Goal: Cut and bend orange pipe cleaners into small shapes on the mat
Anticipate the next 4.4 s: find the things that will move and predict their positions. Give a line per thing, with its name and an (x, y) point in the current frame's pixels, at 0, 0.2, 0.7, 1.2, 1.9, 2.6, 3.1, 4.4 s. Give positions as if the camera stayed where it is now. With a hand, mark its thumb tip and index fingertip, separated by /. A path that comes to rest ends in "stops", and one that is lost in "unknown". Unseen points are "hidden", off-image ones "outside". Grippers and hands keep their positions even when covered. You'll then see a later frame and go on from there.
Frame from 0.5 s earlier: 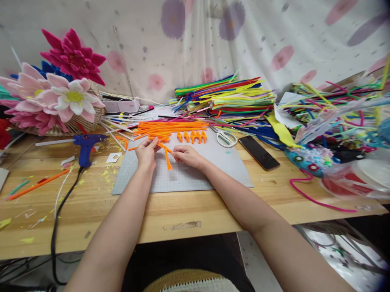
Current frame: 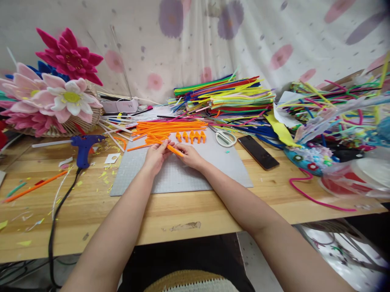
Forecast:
orange pipe cleaner bundle: (171, 148) (172, 148) (166, 151) (170, 148) (171, 150) (169, 146) (165, 149) (164, 153)
left hand: (168, 139)/(170, 142) (167, 138)/(172, 143) (162, 136)/(167, 144) (167, 138)/(171, 141) (173, 146)/(171, 139) (169, 142)/(166, 138) (162, 143)/(163, 143) (162, 141)/(163, 142)
right hand: (174, 152)/(176, 156) (174, 152)/(175, 155) (169, 153)/(175, 159) (173, 148)/(176, 155) (178, 146)/(178, 151) (171, 148)/(171, 156) (167, 151)/(171, 160) (166, 161)/(170, 167)

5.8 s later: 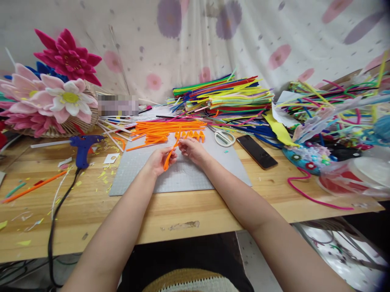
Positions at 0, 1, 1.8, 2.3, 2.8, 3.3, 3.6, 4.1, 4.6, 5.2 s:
orange pipe cleaner bundle: (170, 155) (170, 157) (185, 138) (174, 149) (172, 155) (181, 139) (176, 144) (175, 151) (171, 153) (172, 147)
left hand: (173, 148)/(174, 149) (175, 151)/(174, 150) (180, 144)/(181, 145) (175, 145)/(177, 146) (177, 148)/(177, 148) (182, 146)/(182, 149) (180, 143)/(182, 145) (178, 144)/(178, 145) (172, 141)/(170, 142) (170, 139)/(170, 135)
right hand: (178, 141)/(181, 143) (175, 146)/(180, 147) (181, 143)/(185, 145) (185, 141)/(184, 138) (177, 142)/(180, 146) (181, 141)/(183, 144) (178, 138)/(179, 139) (181, 136)/(182, 139) (172, 147)/(170, 149) (173, 144)/(174, 146)

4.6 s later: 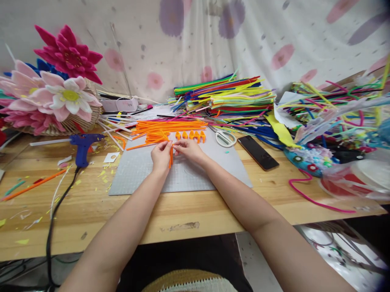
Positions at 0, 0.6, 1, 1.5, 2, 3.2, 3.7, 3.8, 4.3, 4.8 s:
orange pipe cleaner bundle: (172, 152) (173, 147) (178, 149) (179, 150) (182, 154) (180, 152) (183, 149) stops
left hand: (173, 140)/(171, 141) (170, 138)/(171, 135) (173, 143)/(175, 142) (181, 145)/(180, 147) (182, 146)/(184, 149) (181, 148)/(182, 149) (187, 145)/(190, 148) (187, 145)/(189, 149) (188, 146)/(188, 151) (187, 147)/(187, 152)
right hand: (172, 146)/(171, 148) (174, 144)/(174, 146) (180, 143)/(182, 144) (180, 142)/(181, 143) (177, 141)/(180, 140) (180, 139)/(179, 142) (183, 135)/(186, 141) (183, 134)/(184, 140) (182, 137)/(184, 140) (182, 140)/(187, 144)

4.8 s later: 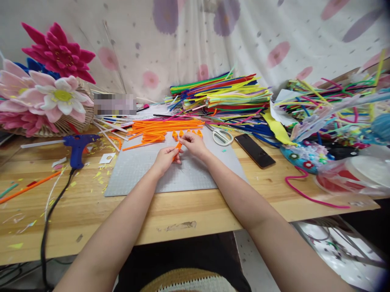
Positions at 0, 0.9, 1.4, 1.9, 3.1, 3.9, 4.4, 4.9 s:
orange pipe cleaner bundle: (179, 149) (178, 151) (176, 151) (172, 145) (172, 143) (176, 149) stops
left hand: (183, 147)/(183, 152) (181, 149)/(180, 150) (179, 149)/(180, 149) (181, 148)/(176, 147) (179, 146)/(177, 144) (180, 148)/(181, 149) (180, 149)/(182, 150) (183, 151)/(181, 153)

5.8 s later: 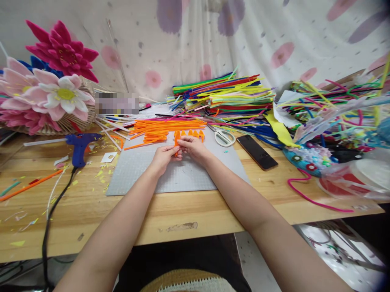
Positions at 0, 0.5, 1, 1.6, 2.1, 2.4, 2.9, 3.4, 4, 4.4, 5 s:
left hand: (183, 147)/(182, 150) (183, 148)/(184, 152) (185, 152)/(178, 142) (177, 143)/(173, 143) (181, 146)/(176, 142) (181, 146)/(180, 146) (181, 148)/(180, 148) (179, 145)/(176, 148) (183, 152)/(181, 153) (187, 156)/(181, 152) (183, 148)/(182, 150)

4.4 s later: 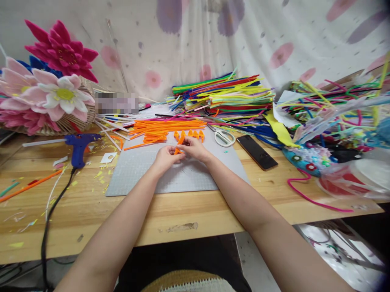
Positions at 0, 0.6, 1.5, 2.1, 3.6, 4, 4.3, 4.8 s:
left hand: (187, 156)/(182, 152) (183, 148)/(182, 150) (182, 149)/(181, 152) (177, 148)/(180, 148) (180, 150)/(180, 150) (179, 148)/(182, 148) (180, 150)/(184, 149) (177, 148)/(177, 149)

